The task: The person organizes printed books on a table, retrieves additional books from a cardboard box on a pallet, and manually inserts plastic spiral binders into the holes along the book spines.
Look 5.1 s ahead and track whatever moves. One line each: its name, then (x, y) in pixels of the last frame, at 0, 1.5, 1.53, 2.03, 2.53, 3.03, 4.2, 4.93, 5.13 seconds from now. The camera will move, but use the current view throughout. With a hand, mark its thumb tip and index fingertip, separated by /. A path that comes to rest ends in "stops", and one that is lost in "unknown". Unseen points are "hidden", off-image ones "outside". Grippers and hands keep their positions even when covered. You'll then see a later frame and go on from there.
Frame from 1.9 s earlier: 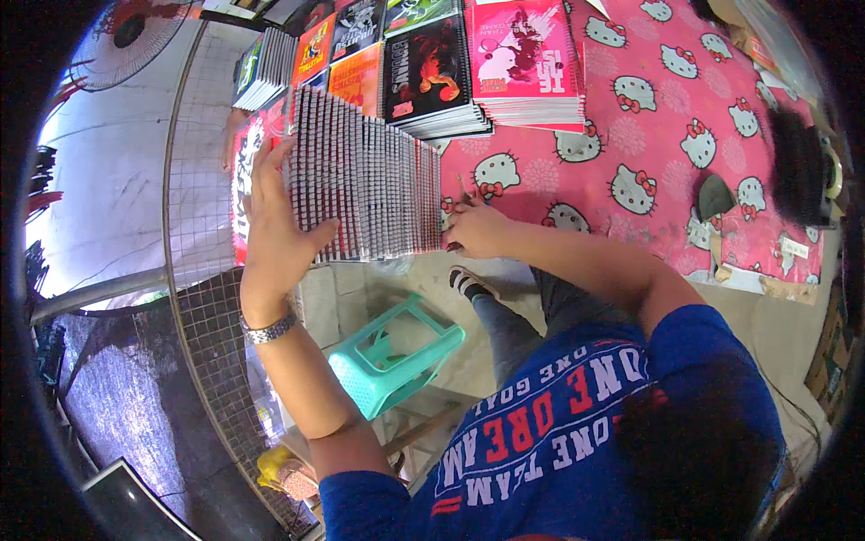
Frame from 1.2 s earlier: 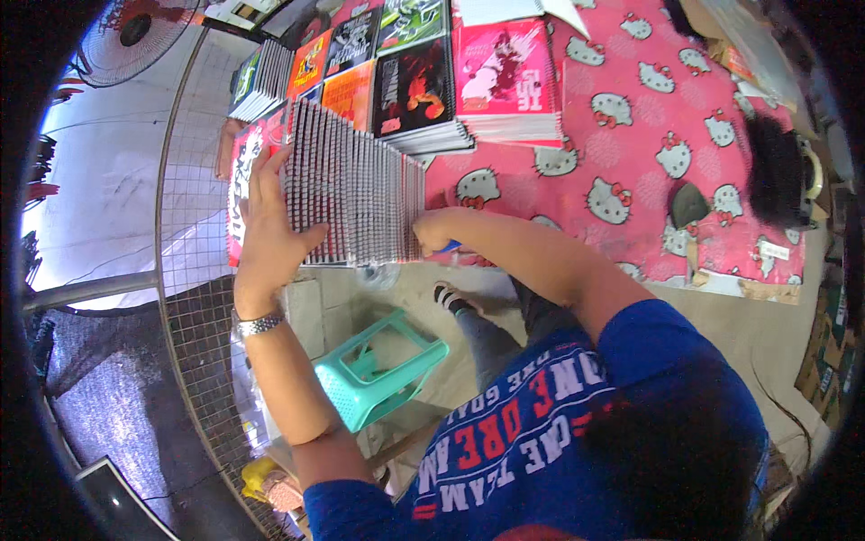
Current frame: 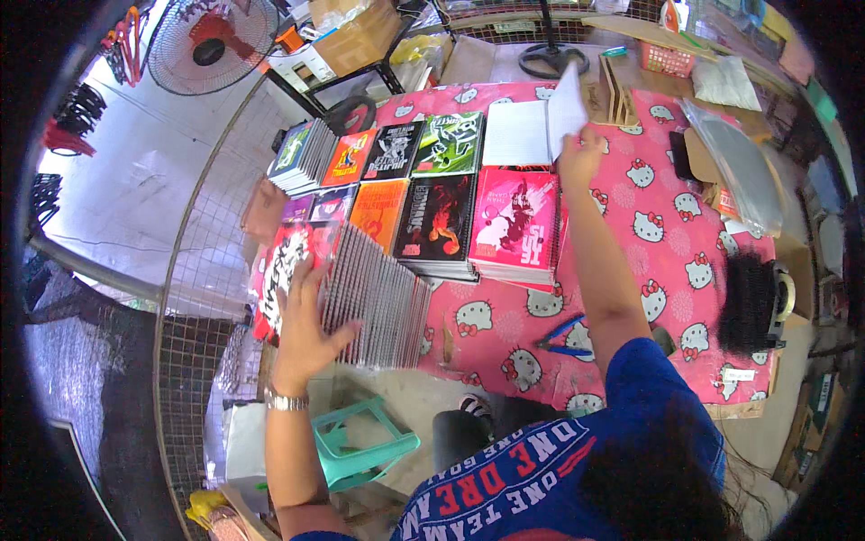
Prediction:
stack of red baseball notebooks: (308, 281) (299, 285) (299, 286) (363, 204) (502, 110) (523, 118) (510, 108) stops
stack of white and navy notebooks: (378, 308) (378, 308) (378, 308) (378, 308) (378, 308) (378, 308) (338, 309) stops
left hand: (350, 325)/(324, 266) (291, 269)/(307, 274) (291, 269)/(306, 275) (334, 198)/(350, 201) (486, 106)/(493, 110) (493, 118)/(498, 123) (333, 302)/(340, 306) (333, 303)/(339, 307) (325, 310)/(335, 314)
right hand: (564, 139)/(571, 134) (320, 278)/(375, 289) (319, 279)/(377, 290) (390, 204)/(442, 192) (533, 107)/(523, 119) (538, 115)/(535, 131) (345, 301)/(407, 307) (351, 311)/(412, 306) (338, 315)/(396, 297)

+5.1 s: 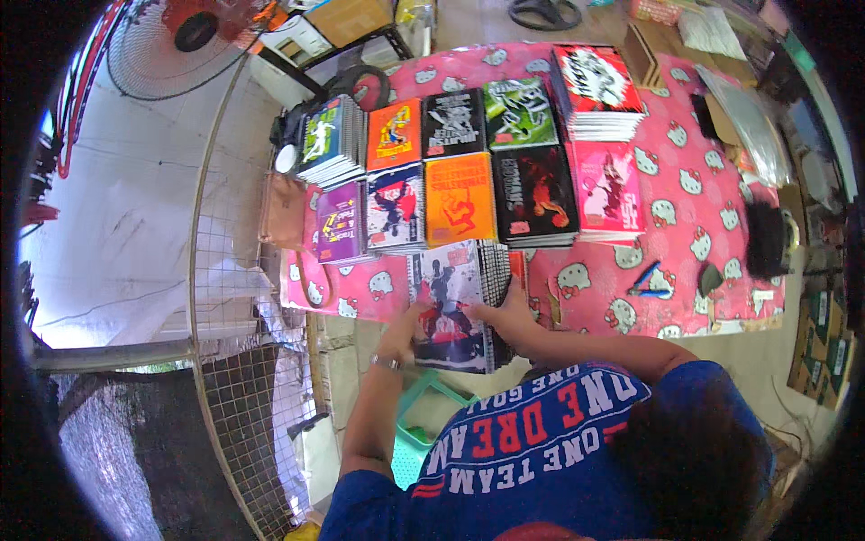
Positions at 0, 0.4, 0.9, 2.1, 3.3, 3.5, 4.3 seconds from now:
stack of white and navy notebooks: (453, 304) (362, 207) (378, 196) stops
stack of orange volleyball notebooks: (516, 270) (516, 270) (516, 270) (491, 297) (371, 63) (371, 86) (381, 111)
left hand: (418, 304)/(424, 304) (334, 215)/(344, 214) (354, 200)/(360, 205) (469, 304)/(479, 304) (351, 82)/(361, 80) (357, 100)/(361, 97) (326, 137)/(315, 142)
right hand: (465, 310)/(505, 274) (379, 211)/(396, 187) (390, 195)/(411, 183) (536, 268)/(511, 276) (423, 40)/(403, 54) (418, 63)/(390, 77) (410, 78)/(425, 99)

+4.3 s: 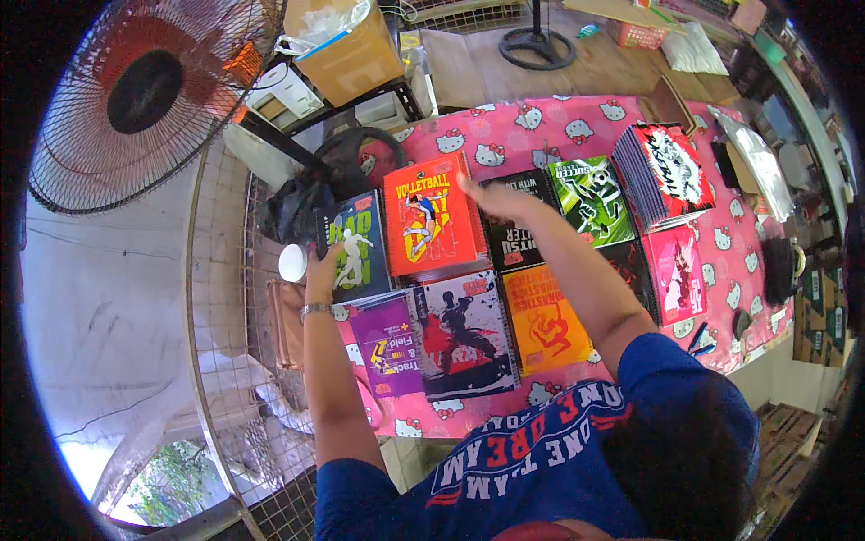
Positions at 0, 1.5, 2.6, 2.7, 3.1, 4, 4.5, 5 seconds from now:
left hand: (342, 242)/(321, 243) (578, 349)/(566, 319) (667, 310)/(665, 274) (707, 303)/(709, 265) (755, 327)/(757, 300) (806, 209)/(801, 207) (741, 259)/(732, 255) (729, 260)/(723, 249)
right hand: (459, 165)/(464, 184) (711, 362)/(715, 348) (661, 487)/(654, 492) (670, 480)/(662, 485) (748, 404)/(745, 408) (789, 242)/(784, 241) (735, 243)/(732, 246) (729, 239)/(725, 242)

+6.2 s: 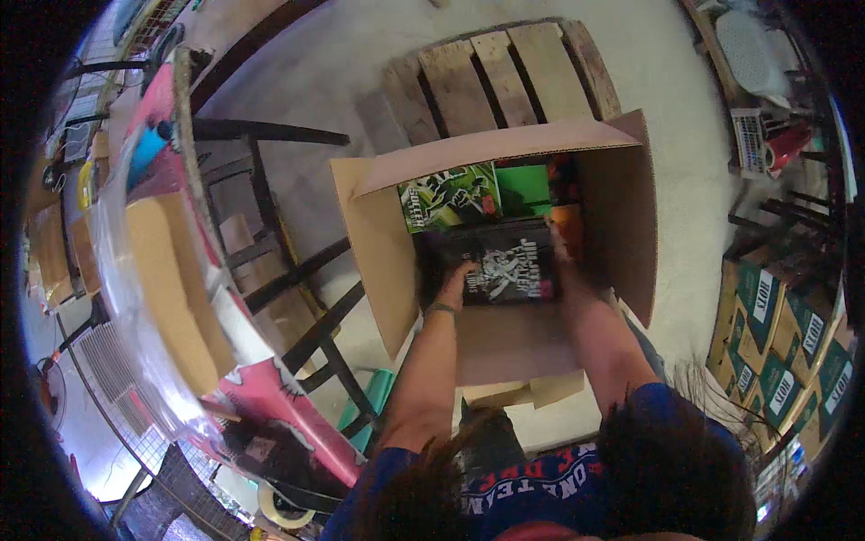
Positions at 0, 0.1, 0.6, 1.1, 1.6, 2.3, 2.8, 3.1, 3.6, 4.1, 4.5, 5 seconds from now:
stack of black jiujitsu notebooks: (506, 265) (520, 269) outside (214, 519) (250, 479) (248, 486) stops
stack of green soccer notebooks: (450, 197) (450, 197) (450, 197) (450, 197) (450, 197) (450, 197) (450, 197) (450, 197) (449, 211) (450, 212) (451, 209) (563, 501)
left hand: (470, 263)/(462, 261) (490, 270)/(485, 263) outside/(196, 497) (197, 506)/(201, 495) (239, 476)/(246, 467) (218, 453)/(208, 447) (503, 304)/(509, 269) (467, 259)/(477, 262) (432, 232)/(453, 237) (434, 210)/(453, 198) (424, 225)/(434, 213) (433, 472)/(455, 395)
right hand: (564, 213)/(543, 215) (581, 217)/(558, 220) (589, 362)/(414, 351) (196, 469)/(198, 487) (244, 454)/(249, 455) (164, 486)/(147, 442) (525, 202)/(516, 205) (509, 179)/(493, 183) (479, 179)/(480, 184) (486, 181)/(474, 188) (476, 203)/(467, 207) (624, 402)/(618, 338)

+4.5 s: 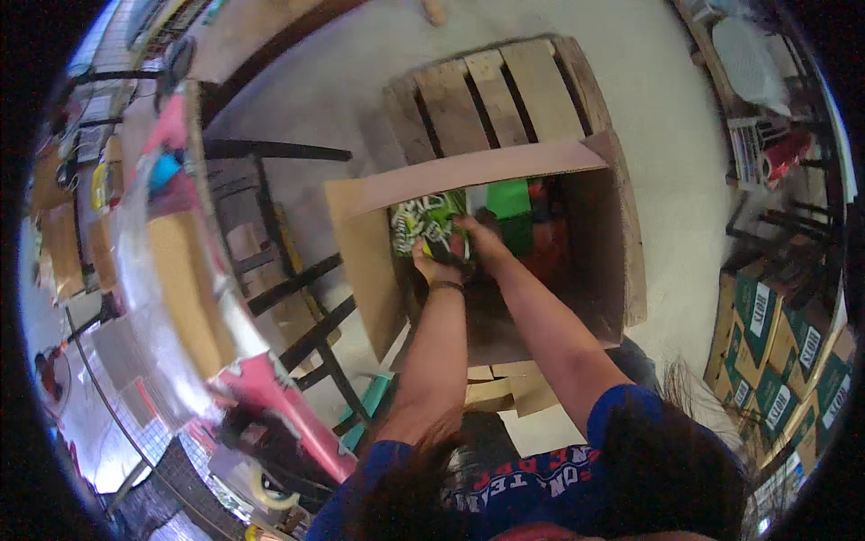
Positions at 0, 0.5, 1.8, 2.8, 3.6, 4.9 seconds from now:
stack of green soccer notebooks: (430, 226) (487, 384) (193, 408) (205, 439) stops
green plastic sheets: (508, 206) (508, 206) (508, 206) (508, 206) (489, 261) (224, 305)
cardboard with clear plastic sheets: (169, 298) (169, 298) (169, 298) (169, 298) (159, 281) (156, 293)
left hand: (411, 240)/(421, 229) (378, 453)/(398, 387) (223, 416)/(221, 414) (185, 473)/(179, 466) (195, 305)/(204, 265) (133, 334)/(143, 305)
right hand: (455, 220)/(450, 223) (583, 412)/(580, 349) (187, 435)/(188, 422) (519, 224)/(527, 220) (513, 226)/(520, 202) (225, 260)/(237, 237)

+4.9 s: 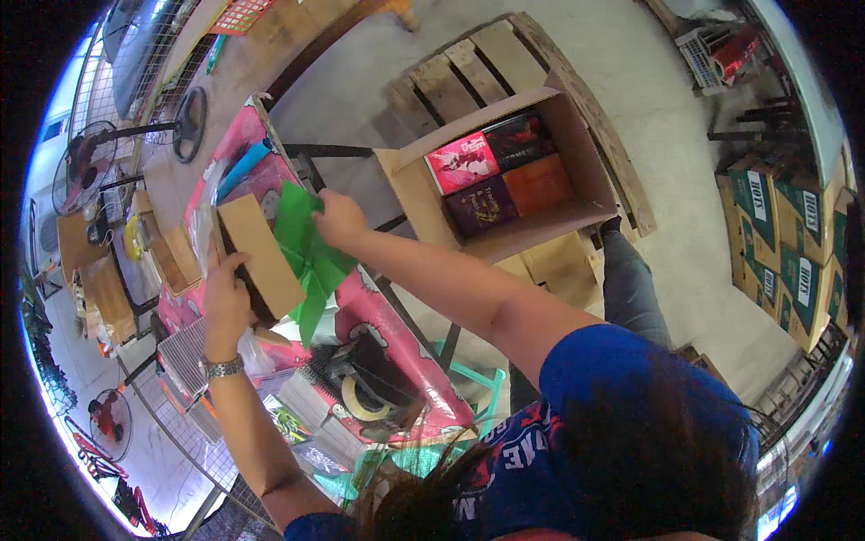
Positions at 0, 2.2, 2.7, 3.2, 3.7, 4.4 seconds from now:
green plastic sheets: (309, 254) (330, 286) stops
right hand: (310, 215)/(315, 199) (505, 409)/(495, 400) (361, 415)/(355, 409) (338, 364)/(325, 348) (353, 364)/(333, 348) (334, 378)/(338, 368)

